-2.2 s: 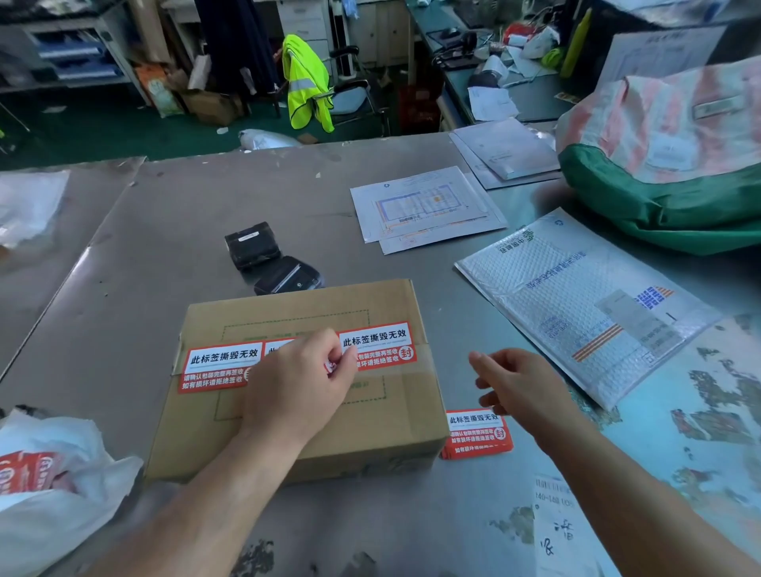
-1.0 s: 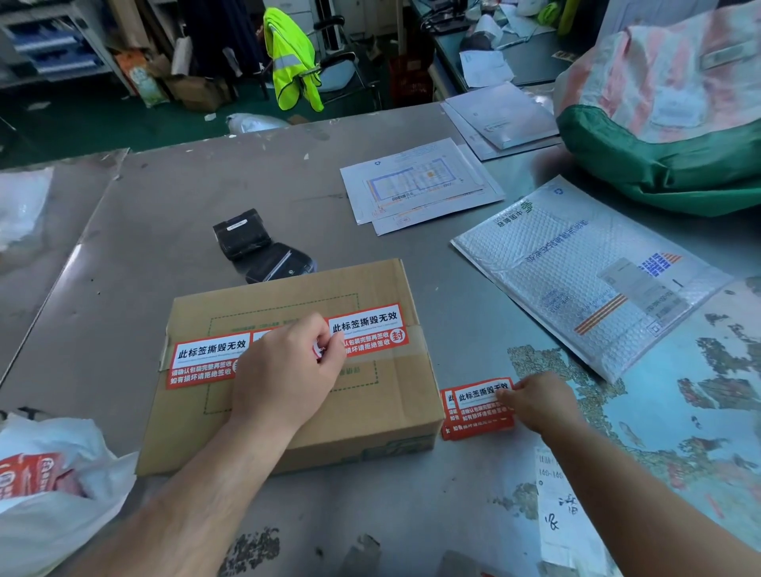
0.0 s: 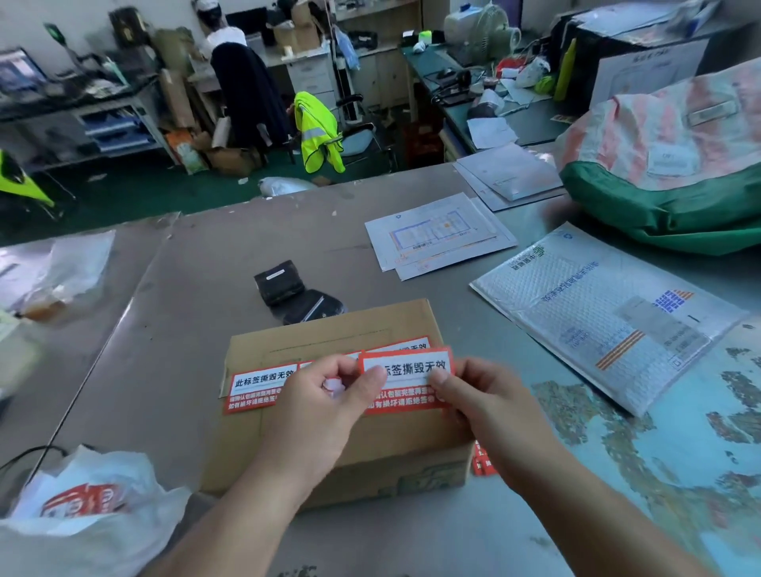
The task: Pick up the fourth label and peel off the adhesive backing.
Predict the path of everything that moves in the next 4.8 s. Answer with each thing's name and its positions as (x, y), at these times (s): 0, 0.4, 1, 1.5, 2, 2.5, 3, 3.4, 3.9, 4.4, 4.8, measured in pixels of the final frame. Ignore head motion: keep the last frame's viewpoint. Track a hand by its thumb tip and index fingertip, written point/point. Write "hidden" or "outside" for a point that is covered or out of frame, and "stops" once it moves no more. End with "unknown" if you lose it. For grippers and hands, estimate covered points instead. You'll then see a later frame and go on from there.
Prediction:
red and white seal label: (407, 381) (346, 403) (202, 464) (161, 451) (135, 456) (112, 460) (99, 472) (80, 491) (79, 491) (79, 485) (96, 481)
crumpled label backing paper: (334, 385) (269, 409) (127, 479) (102, 475) (106, 465) (90, 471) (81, 481) (54, 494) (50, 495) (59, 487) (71, 484)
left hand: (382, 367)/(377, 383) (319, 389)/(319, 405) (167, 455)/(197, 454) (145, 444)/(164, 459) (138, 435)/(178, 447) (54, 474)/(198, 443) (59, 487)/(184, 447) (32, 507)/(159, 458) (60, 492)/(129, 480) (72, 481)/(137, 468) (79, 478)/(157, 462)
right hand: (433, 374)/(433, 396) (379, 386)/(387, 401) (252, 425)/(267, 440) (212, 441)/(212, 438) (162, 457)/(169, 440) (153, 447)/(141, 446) (139, 461)/(132, 455) (122, 478)/(131, 468) (110, 483)/(138, 462) (110, 478)/(134, 452) (123, 471)/(144, 449)

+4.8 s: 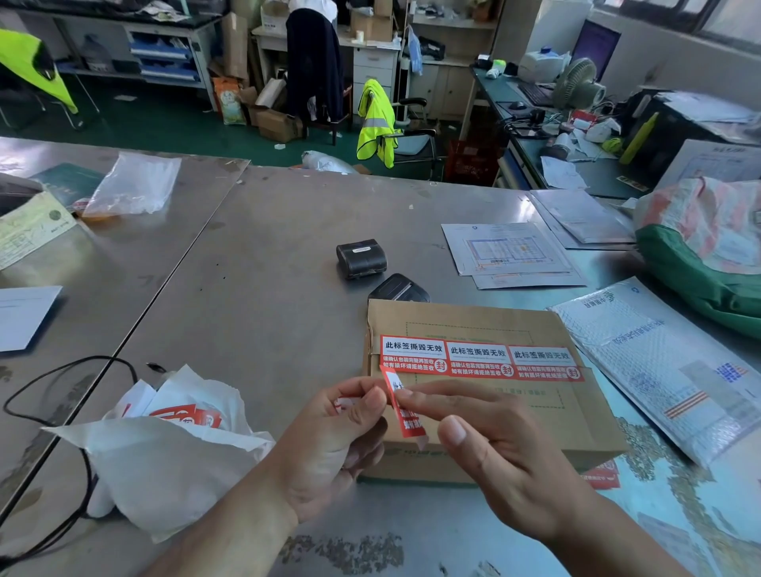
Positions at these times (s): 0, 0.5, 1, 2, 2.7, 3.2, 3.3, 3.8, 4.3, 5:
red and white seal label: (404, 406) (414, 403) (408, 401) (426, 395) (431, 395) (435, 401) (435, 400) (443, 390) (441, 394) (453, 390)
crumpled label backing paper: (345, 403) (354, 399) (352, 395) (378, 388) (382, 389) (388, 387) (387, 386) (390, 387) (395, 389) (411, 393)
left hand: (390, 400)/(405, 403) (406, 402)/(412, 406) (399, 399)/(404, 399) (428, 388)/(430, 393) (427, 388)/(437, 392) (434, 388)/(431, 393) (436, 387)/(432, 393) (434, 385)/(436, 393) (446, 378)/(445, 394) (462, 383)/(441, 407)
right hand: (444, 403)/(400, 388) (453, 397)/(409, 391) (445, 398)/(405, 390) (449, 397)/(411, 397) (453, 412)/(420, 371) (470, 392)/(434, 400) (471, 391)/(436, 402) (486, 374)/(435, 381) (473, 386)/(423, 390) (495, 365)/(434, 385)

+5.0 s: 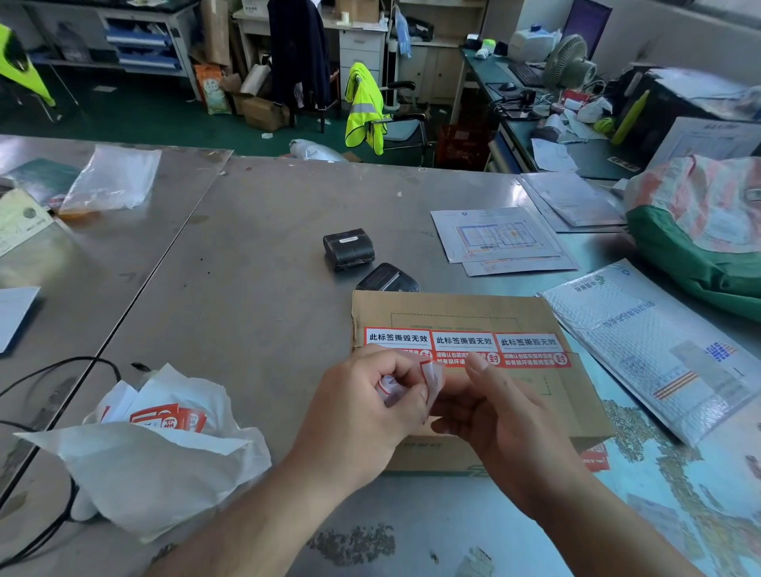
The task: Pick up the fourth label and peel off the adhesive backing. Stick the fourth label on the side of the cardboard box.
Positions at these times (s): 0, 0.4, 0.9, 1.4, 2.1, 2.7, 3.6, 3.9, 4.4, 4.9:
red and white seal label: (432, 383) (435, 390) (435, 401) (443, 386) (425, 391) (444, 383) (421, 366) (421, 374) (387, 360) (333, 344)
crumpled label backing paper: (389, 388) (391, 393) (388, 398) (359, 383) (366, 377) (306, 362) (335, 389) (347, 409) (324, 379) (280, 354)
left hand: (440, 376)/(420, 400) (450, 379)/(422, 407) (424, 402)/(421, 414) (396, 385)/(395, 388) (379, 363)/(383, 376) (301, 358)/(294, 346) (398, 390)/(376, 368) (397, 389)/(389, 374) (366, 358)/(362, 364) (322, 338)/(324, 350)
right hand: (472, 356)/(414, 378) (449, 360)/(415, 393) (440, 373)/(416, 397) (460, 365)/(440, 394) (449, 377)/(425, 395) (473, 369)/(451, 381) (455, 356)/(447, 380) (447, 363)/(438, 369) (449, 349)/(434, 365) (401, 358)/(398, 363)

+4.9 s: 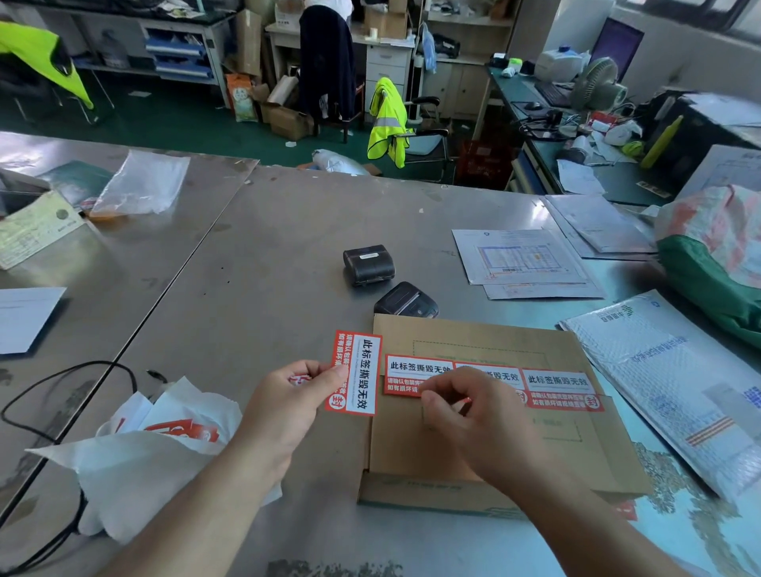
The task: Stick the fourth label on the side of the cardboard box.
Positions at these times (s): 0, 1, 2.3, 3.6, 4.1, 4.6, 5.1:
red and white seal label: (353, 372) (364, 362) (362, 370) (364, 372) (366, 372) (371, 375) (374, 375)
crumpled label backing paper: (300, 381) (319, 368) (324, 359) hidden hidden hidden hidden
left hand: (343, 366)/(344, 379) (354, 355)/(350, 373) (353, 339)/(349, 356) (351, 348)/(372, 359) (352, 351)/(369, 364) (364, 347)/(375, 381) (361, 353)/(366, 380)
right hand: (424, 394)/(421, 399) (375, 375)/(385, 343) (371, 381)/(382, 351) (371, 365)/(380, 344) (378, 332)/(398, 343) (379, 369)/(395, 346) (379, 371)/(386, 345)

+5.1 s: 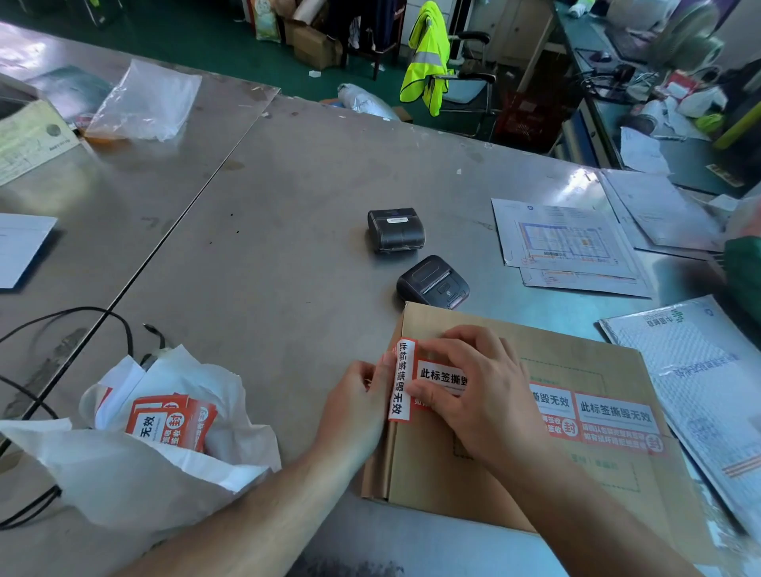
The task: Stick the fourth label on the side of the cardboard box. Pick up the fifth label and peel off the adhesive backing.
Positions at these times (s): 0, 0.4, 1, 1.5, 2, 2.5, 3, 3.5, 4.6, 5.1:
red and white seal label: hidden hidden hidden hidden hidden hidden (637, 520) (637, 520) (652, 525) (704, 543)
crumpled label backing paper: hidden hidden hidden hidden hidden hidden (648, 455) (660, 470) (650, 463) (664, 468)
left hand: (387, 348)/(388, 377) (390, 324)/(389, 353) (385, 359)/(382, 387) (394, 329)/(394, 377) (381, 413)/(376, 447) (357, 428)/(358, 444) (715, 441)/(651, 459) (722, 464)/(660, 473) (698, 454)/(664, 467) (723, 471)/(678, 460)
right hand: (410, 379)/(419, 343) (413, 378)/(422, 345) (410, 333)/(434, 326) (409, 393)/(424, 353) (395, 410)/(424, 349) (492, 437)/(502, 390) outside (683, 531)/(680, 537) (672, 520)/(673, 542) (732, 540)/(728, 522)

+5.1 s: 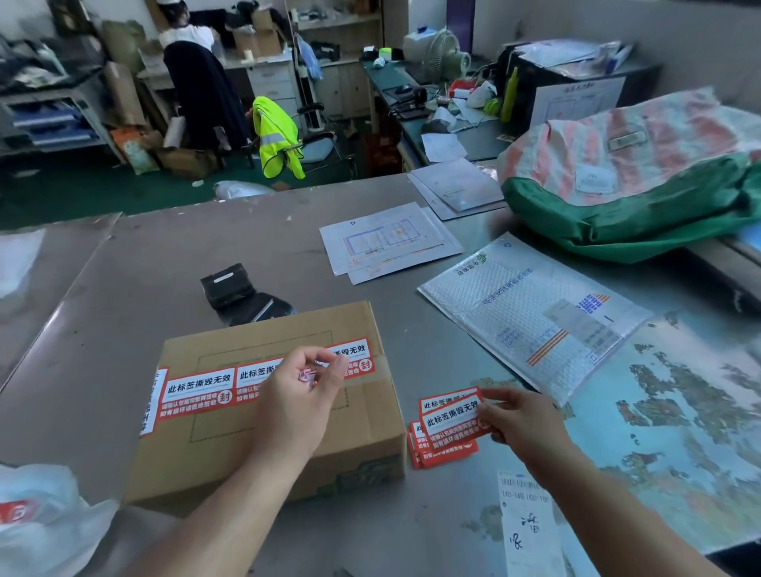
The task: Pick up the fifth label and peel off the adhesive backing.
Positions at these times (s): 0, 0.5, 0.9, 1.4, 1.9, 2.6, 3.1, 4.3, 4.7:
red and white seal label: (453, 421) (448, 442) (446, 380) (407, 399) (388, 402) (350, 385) (349, 374) (359, 388) (361, 393)
crumpled label backing paper: (310, 374) (313, 379) (323, 388) (338, 401) (319, 414) (295, 395) (294, 387) (307, 398) (308, 400)
left hand: (343, 356)/(337, 364) (344, 360)/(337, 373) (348, 345)/(364, 375) (383, 392)/(375, 404) (362, 394)/(363, 416) (335, 375)/(344, 385) (334, 368)/(341, 373) (340, 380)/(362, 386) (345, 389)/(367, 385)
right hand: (481, 410)/(477, 398) (469, 428)/(479, 412) (480, 371)/(489, 358) (426, 385)/(427, 401) (410, 379)/(411, 399) (385, 367)/(362, 381) (390, 357)/(354, 371) (387, 377)/(357, 379) (391, 382)/(359, 383)

